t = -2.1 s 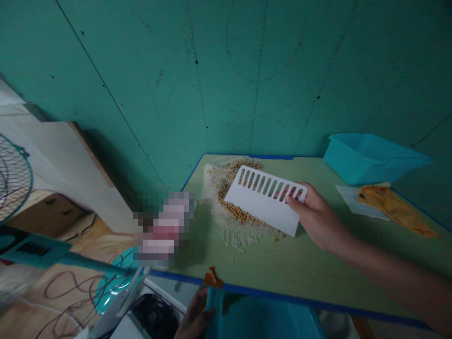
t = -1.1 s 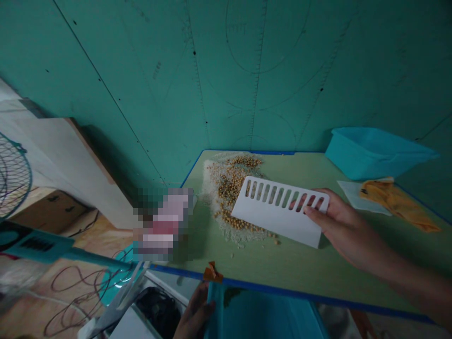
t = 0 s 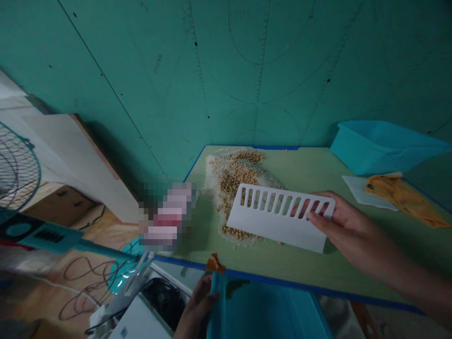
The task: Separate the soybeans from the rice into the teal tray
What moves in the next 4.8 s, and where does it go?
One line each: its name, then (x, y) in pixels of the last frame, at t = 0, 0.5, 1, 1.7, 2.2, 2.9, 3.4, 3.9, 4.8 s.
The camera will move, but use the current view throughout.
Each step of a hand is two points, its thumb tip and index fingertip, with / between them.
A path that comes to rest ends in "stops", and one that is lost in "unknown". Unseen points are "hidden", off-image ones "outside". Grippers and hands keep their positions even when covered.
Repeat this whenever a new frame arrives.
white slotted plastic scraper: (281, 217) (321, 227) (323, 215) (325, 202) (324, 202) (321, 221) (319, 223) (279, 194) (277, 213)
teal plastic tray: (268, 313) (268, 306) (277, 303) (293, 308) (291, 312) (291, 314) (291, 319) (269, 320) (266, 313)
left hand: (217, 290)/(215, 277) (215, 289)/(213, 277) (220, 281)/(216, 268) (233, 273)/(229, 266) (228, 274)/(225, 269) (225, 273)/(221, 259) (231, 278)/(224, 271) (216, 276)/(214, 264) (217, 271)/(216, 260)
right hand: (303, 211)/(298, 205) (354, 217)/(344, 212) unknown

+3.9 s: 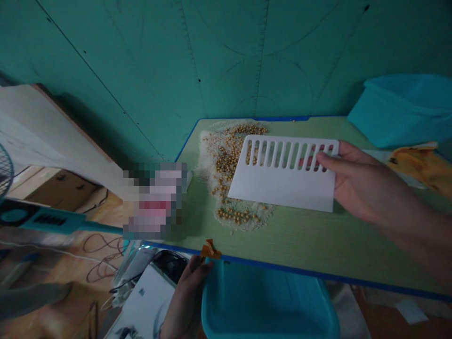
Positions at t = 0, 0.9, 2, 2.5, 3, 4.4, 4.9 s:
white slotted plastic scraper: (285, 173) (281, 195) (277, 203) (286, 192) (288, 191) (277, 209) (276, 213)
right hand: (314, 155)/(311, 147) (299, 176)/(297, 168) (298, 187)/(298, 180) (310, 175)/(309, 169) (309, 177)/(307, 168) (301, 191)/(298, 184) (298, 194)/(295, 185)

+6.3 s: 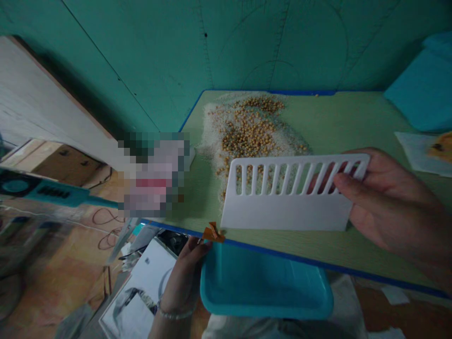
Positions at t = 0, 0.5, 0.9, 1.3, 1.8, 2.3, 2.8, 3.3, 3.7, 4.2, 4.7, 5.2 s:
white slotted plastic scraper: (291, 193) (288, 198) (308, 175) (302, 182) (298, 191) (290, 207) (332, 157) (310, 176) (309, 180) (306, 189) (303, 192) (297, 203)
teal plastic tray: (266, 281) (254, 277) (267, 286) (269, 285) (270, 285) (270, 284) (274, 287) (277, 289) stops
left hand: (212, 240)/(212, 226) (203, 240)/(198, 229) (213, 242)/(212, 228) (215, 242)/(214, 228) (214, 242)/(213, 229) (215, 243)/(214, 229) (219, 242)/(217, 228) (223, 242)/(222, 228) stops
right hand: (333, 176)/(333, 165) (327, 177)/(323, 166) (345, 160)/(348, 143) (337, 166)/(340, 151) (330, 170)/(332, 162) (324, 182)/(322, 175) (371, 140)/(364, 130) (342, 156)/(342, 146) (340, 159)/(336, 149) (338, 164)/(334, 154) (334, 169)/(333, 162) (326, 179)/(326, 169)

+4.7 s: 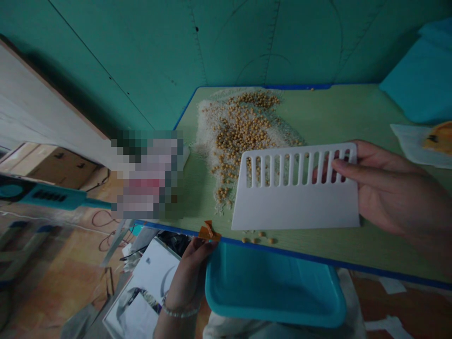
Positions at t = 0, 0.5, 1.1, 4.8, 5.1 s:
white slotted plastic scraper: (297, 187) (292, 199) (298, 181) hidden (326, 126)
teal plastic tray: (274, 283) (275, 283) (275, 282) (328, 286) (308, 280)
left hand: (219, 241)/(217, 227) (220, 242)/(218, 228) (219, 239)/(217, 227) (246, 232)/(244, 213) (232, 228)/(229, 221)
right hand: (328, 164)/(327, 156) (320, 174)/(320, 164) (327, 159)/(329, 152) unknown

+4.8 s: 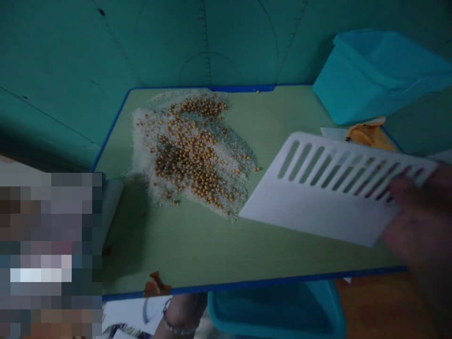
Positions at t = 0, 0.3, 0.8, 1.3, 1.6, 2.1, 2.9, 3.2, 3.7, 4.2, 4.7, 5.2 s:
white slotted plastic scraper: hidden (260, 150) (250, 170) (241, 196) (244, 194) (246, 189) (240, 202) (239, 209) (236, 220) (239, 211) (236, 221) (235, 229)
teal plastic tray: (275, 309) (259, 309) (236, 308) (224, 308) (226, 311) (229, 309) (227, 309) (227, 310) (230, 305) stops
left hand: (199, 274)/(201, 242) (184, 272)/(184, 259) (173, 274)/(170, 270) (155, 276)/(160, 263) (161, 274)/(165, 264) (164, 275)/(164, 264) (161, 275)/(166, 263) (161, 275)/(165, 266) (165, 273)/(169, 259) stops

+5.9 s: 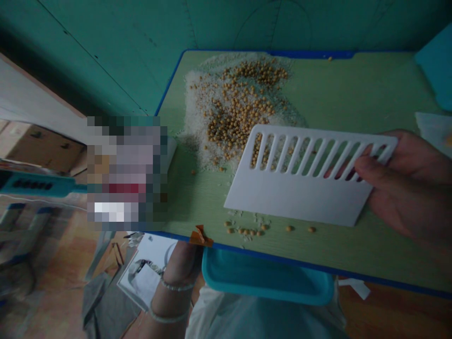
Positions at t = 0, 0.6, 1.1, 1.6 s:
white slotted plastic scraper: (307, 174) (299, 196) (298, 202) (296, 213)
teal plastic tray: (268, 273) (272, 269) (275, 268) (287, 274)
left hand: (207, 228)/(210, 222) (209, 224)/(211, 217) (211, 224)/(213, 220) (222, 217)/(225, 216)
right hand: (357, 161)/(353, 148) (341, 175)/(338, 166) (339, 180)/(337, 177) (339, 201)/(341, 201)

